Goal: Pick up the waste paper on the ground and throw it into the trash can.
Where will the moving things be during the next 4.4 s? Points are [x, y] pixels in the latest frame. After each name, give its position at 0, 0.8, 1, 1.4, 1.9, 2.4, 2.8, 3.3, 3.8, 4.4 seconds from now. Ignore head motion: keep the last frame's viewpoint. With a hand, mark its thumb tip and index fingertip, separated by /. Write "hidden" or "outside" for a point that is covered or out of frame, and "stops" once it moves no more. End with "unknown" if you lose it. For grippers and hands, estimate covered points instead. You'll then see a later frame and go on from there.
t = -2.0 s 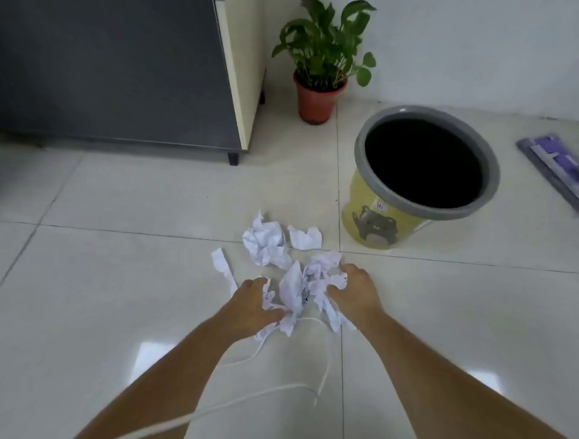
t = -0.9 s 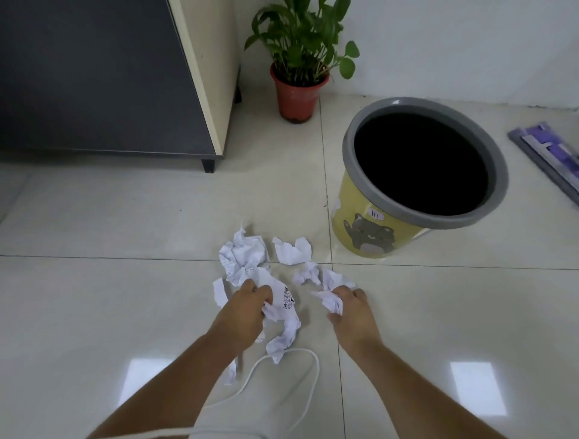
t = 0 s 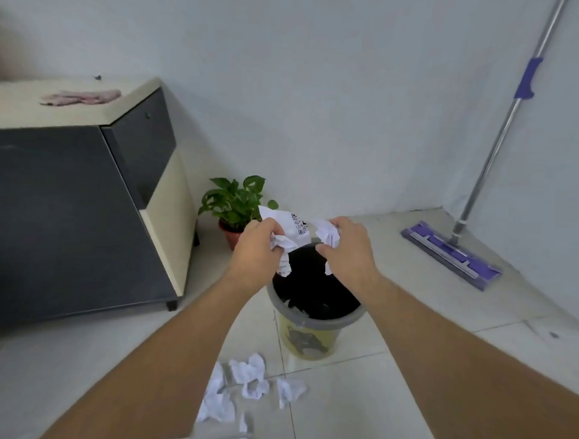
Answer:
large crumpled white paper ball: [214, 399] [214, 399] [214, 399] [214, 399] [214, 399] [222, 394] [203, 343] [257, 249] [309, 252] [304, 292]
creased white paper piece: [247, 369] [247, 369] [247, 369] [247, 369] [247, 369] [249, 372] [229, 335] [294, 239] [338, 242] hidden
left hand: [271, 246]/[280, 246] [302, 268]/[292, 250] [273, 276]/[263, 260] [235, 369]/[225, 332] [230, 421]/[222, 363] [217, 402]/[218, 388] [204, 350]/[198, 336] [264, 260]/[251, 239] [316, 269]/[299, 235] [237, 342]/[218, 316]
right hand: [321, 244]/[328, 224] [325, 261]/[334, 244] [317, 269]/[323, 246] [248, 328]/[246, 319] [249, 396]/[253, 351] [257, 379]/[257, 366] [237, 344]/[238, 333] [296, 251]/[304, 239] [334, 255]/[350, 245] [265, 317]/[267, 309]

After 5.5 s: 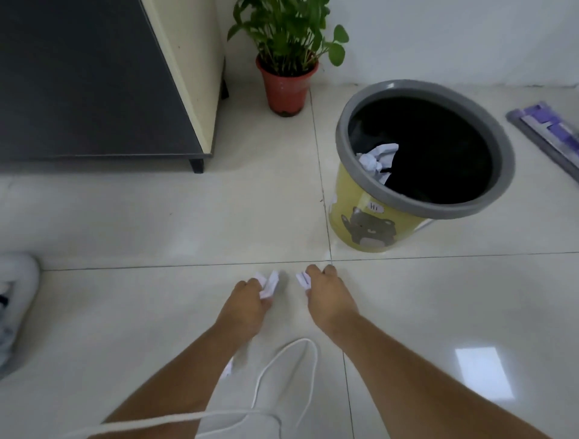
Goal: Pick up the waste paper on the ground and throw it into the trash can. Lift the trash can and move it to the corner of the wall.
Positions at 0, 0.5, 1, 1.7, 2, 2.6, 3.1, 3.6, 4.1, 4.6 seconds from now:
small crumpled white paper scrap: [304, 281] [398, 89] outside hidden hidden hidden hidden hidden hidden hidden
torn white paper strips: [266, 285] [389, 23] hidden hidden hidden hidden hidden hidden hidden hidden
left hand: [269, 295]/[263, 294] [328, 103]/[316, 115] outside [384, 114]/[337, 83] [376, 142]/[347, 134] [354, 147]/[347, 136] unknown
right hand: [314, 289]/[308, 273] [406, 105]/[400, 87] outside [518, 134]/[547, 115] [491, 181]/[506, 171] [492, 178]/[501, 166] unknown

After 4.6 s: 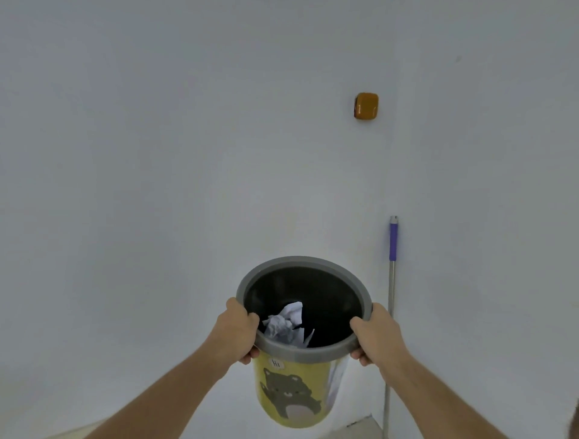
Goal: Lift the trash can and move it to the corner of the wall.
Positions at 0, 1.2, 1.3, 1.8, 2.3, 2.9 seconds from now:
yellow trash can with grey rim: [303, 337] [324, 283] [326, 285] [322, 363] outside outside
left hand: [250, 313]/[248, 311] [292, 270]/[290, 270] [293, 274]/[292, 274] [293, 362]/[291, 359] outside outside
right hand: [352, 320]/[356, 313] [358, 275]/[361, 273] [359, 279]/[361, 276] [350, 364]/[353, 356] outside outside

